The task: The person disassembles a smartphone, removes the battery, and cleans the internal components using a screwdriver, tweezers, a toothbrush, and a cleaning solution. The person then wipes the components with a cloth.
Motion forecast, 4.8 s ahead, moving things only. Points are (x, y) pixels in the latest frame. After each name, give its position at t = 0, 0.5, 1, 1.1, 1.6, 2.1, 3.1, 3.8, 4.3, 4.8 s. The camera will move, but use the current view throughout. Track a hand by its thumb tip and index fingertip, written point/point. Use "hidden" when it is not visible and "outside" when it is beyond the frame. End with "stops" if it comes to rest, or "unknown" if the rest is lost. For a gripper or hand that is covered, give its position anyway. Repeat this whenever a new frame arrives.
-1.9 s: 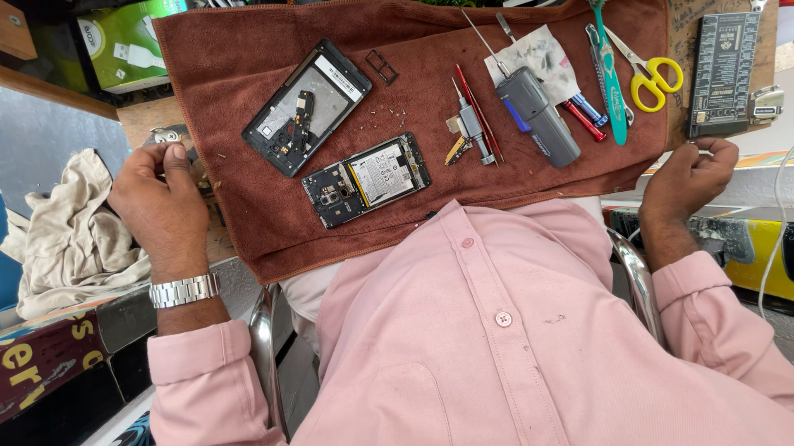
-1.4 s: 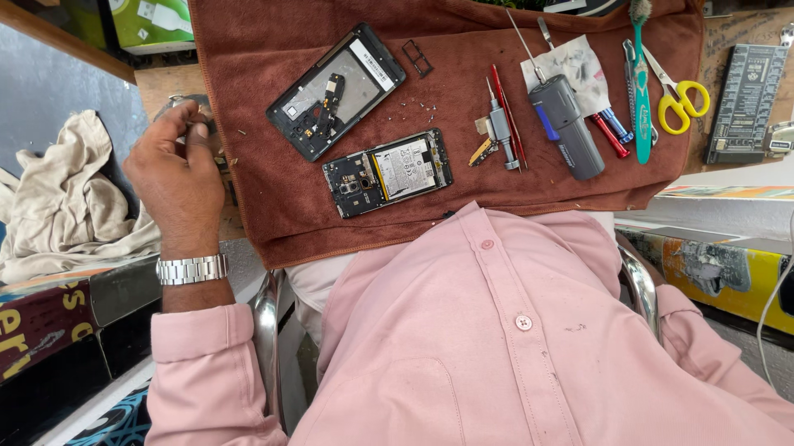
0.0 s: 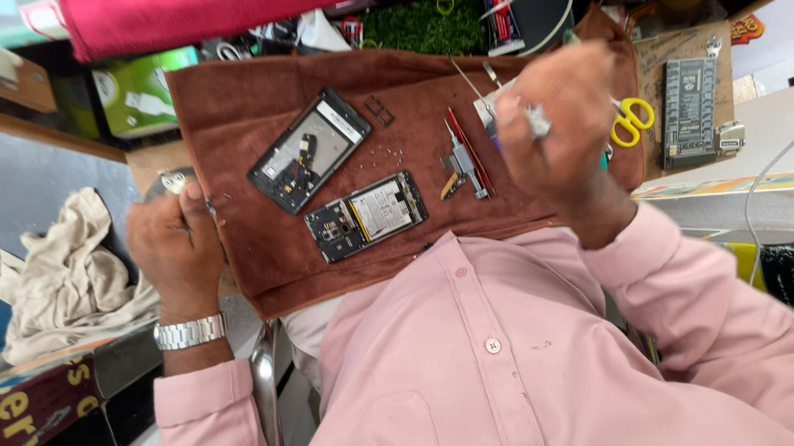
translucent squeeze bottle with needle tip: hidden hidden (645, 29) (569, 114) (538, 233) (525, 235) (527, 234) (539, 222) hidden hidden
small circuit board with gold flex cable: (452, 185) (452, 185) (452, 185) (452, 185) (452, 185) (442, 211) (443, 209) (441, 211) (441, 208) (439, 200)
left hand: (199, 186)/(198, 211) (289, 200)/(276, 202) (403, 164)/(390, 163) (415, 167)/(403, 165) (448, 223)/(428, 206) (453, 222)/(434, 203) (452, 218)/(435, 203) (440, 216)/(430, 202) (437, 212)/(426, 200) (434, 210)/(424, 199)

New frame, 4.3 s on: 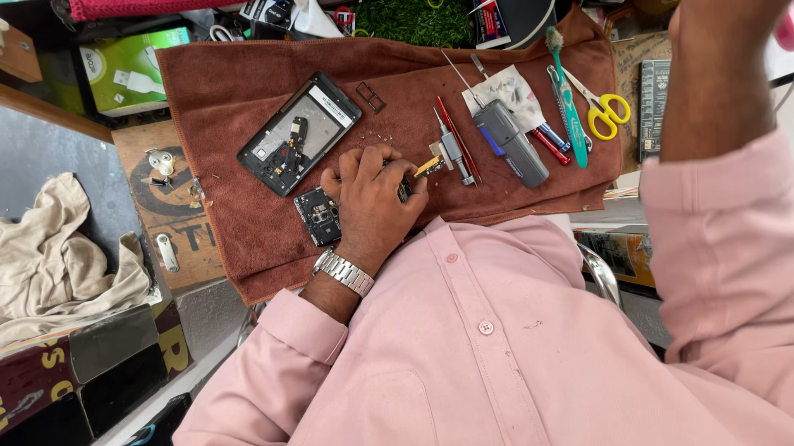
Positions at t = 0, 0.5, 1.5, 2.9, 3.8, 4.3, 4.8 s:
teal toothbrush: (567, 99) (567, 99) (479, 136) (404, 191) (407, 192) (417, 171) (417, 180)
small circuit board with gold flex cable: (428, 166) (425, 153) (425, 163) (340, 191) (341, 197) (344, 200) (355, 189)
left hand: (421, 182)/(411, 171) (419, 181)/(408, 170) (419, 178)/(410, 166) (359, 203)/(349, 201) (365, 208)/(370, 174) (375, 205)/(372, 178) (378, 206)/(374, 171)

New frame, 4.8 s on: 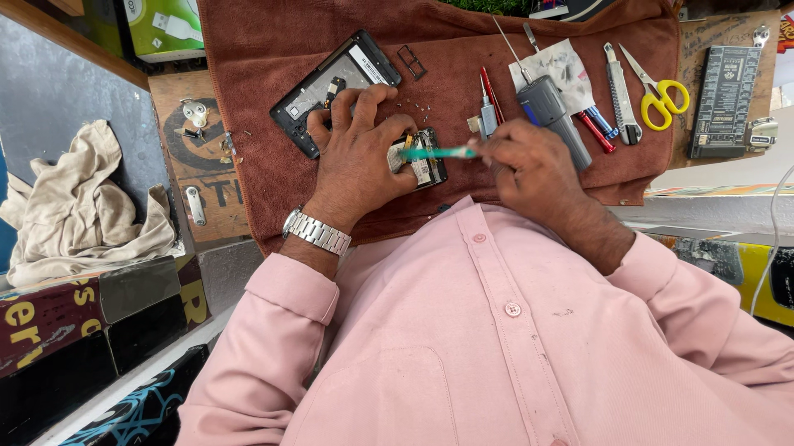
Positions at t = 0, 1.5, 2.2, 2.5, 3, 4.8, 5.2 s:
teal toothbrush: (457, 152) (462, 126) (467, 134) (455, 138) (524, 110) (528, 90) (528, 90)
translucent squeeze bottle with needle tip: hidden hidden hidden hidden hidden outside (525, 147)
small circuit board with gold flex cable: (409, 144) (407, 152) (408, 148) (406, 153) (409, 148) (408, 163) (404, 163)
left hand: (412, 176)/(412, 139) (409, 181)/(413, 138) (410, 180)/(411, 138) (409, 180)/(411, 138) (408, 162)/(410, 140) (418, 186)/(408, 149) (417, 180)/(393, 145)
right hand: (493, 154)/(476, 145) (496, 122)/(480, 118) (505, 132)/(484, 128) (491, 141)/(473, 133) (539, 138)/(537, 118) (598, 30)/outside (528, 168)/(530, 116)

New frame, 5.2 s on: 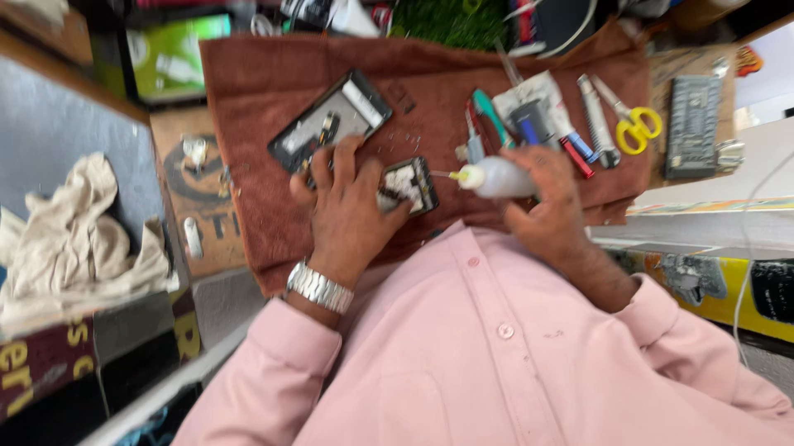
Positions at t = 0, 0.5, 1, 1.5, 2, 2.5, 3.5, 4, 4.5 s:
translucent squeeze bottle with needle tip: (501, 178) (458, 232) (499, 175) (511, 178) (487, 192) (485, 194) (503, 176) hidden hidden
small circuit board with gold flex cable: (392, 195) (380, 266) (402, 218) (425, 166) (407, 182) (406, 189) (403, 185) (397, 188) (401, 175)
left hand: (405, 210)/(382, 179) (390, 278)/(368, 255) (408, 207)/(395, 169) (429, 190)/(422, 152) (416, 202)/(398, 169) (414, 211)/(394, 179) (409, 205)/(394, 173) (404, 206)/(387, 174) (409, 194)/(393, 162)
right hand: (505, 197)/(504, 152) (471, 250)/(456, 209) (504, 197)/(506, 150) (504, 201)/(515, 154) (491, 209)/(486, 169) (487, 211)/(482, 172) (492, 200)/(506, 150) unknown

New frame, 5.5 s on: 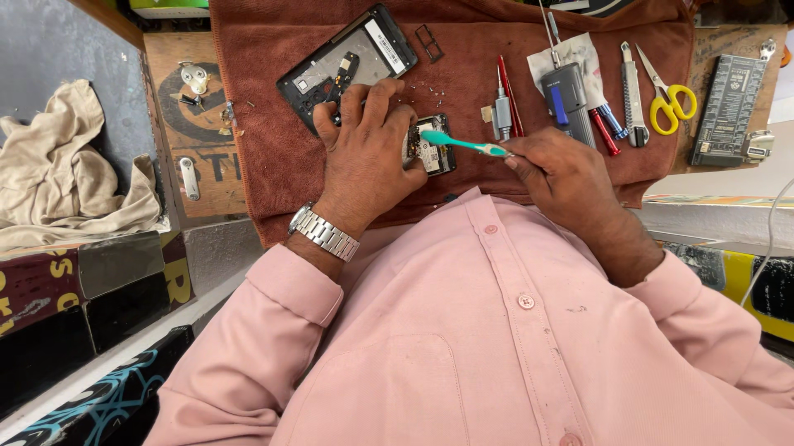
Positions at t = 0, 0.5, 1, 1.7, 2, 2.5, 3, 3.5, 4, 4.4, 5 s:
teal toothbrush: (479, 147) (458, 150) (464, 129) (459, 137) (460, 140) (459, 147) (460, 149) (461, 146) (460, 147) (467, 129) (458, 149)
right hand: (508, 160)/(506, 146) (488, 150)/(486, 137) (487, 142)/(485, 129) (489, 136)/(486, 122) (490, 141)/(488, 131) (491, 143)/(488, 134) (492, 146)/(490, 137) (493, 140)/(492, 132) (488, 144)/(486, 134) stops

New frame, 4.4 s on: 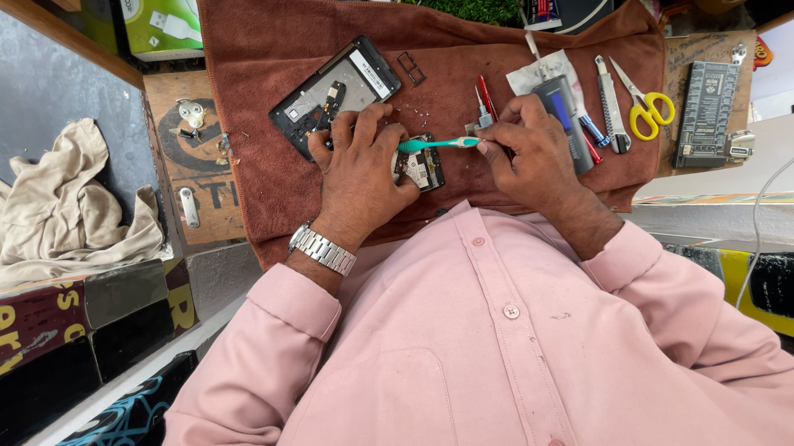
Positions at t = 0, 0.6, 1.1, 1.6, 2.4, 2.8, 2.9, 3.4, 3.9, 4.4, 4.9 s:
teal toothbrush: (454, 142) (447, 162) (449, 157) (450, 154) (458, 149) (513, 112) (514, 116) stops
small circuit board with gold flex cable: (401, 164) (400, 161) (400, 167) (399, 167) (401, 164) (410, 161) (418, 160) (437, 169) (432, 169) stops
small stained white cloth: (548, 72) (548, 72) (548, 72) (548, 72) (548, 72) (548, 72) (548, 72) (548, 72) (543, 72) (565, 91) (567, 87)
left hand: (408, 188)/(403, 141) (408, 188)/(403, 139) (407, 188)/(403, 139) (408, 188)/(403, 140) (411, 191)/(402, 143) (415, 185)/(409, 142) (420, 184)/(417, 140) (437, 194)/(437, 152) (434, 190)/(432, 150) (433, 190)/(430, 148) (431, 188)/(426, 148)
right hand: (477, 154)/(477, 145) (475, 159)/(476, 150) (477, 158)/(477, 148) (477, 160)/(478, 152) (492, 152)/(495, 140) (520, 138)/(535, 123) (503, 148)/(514, 132) (450, 180)/(443, 175) (567, 89)/(573, 90) (596, 73)/(595, 84) (572, 98)/(586, 101)

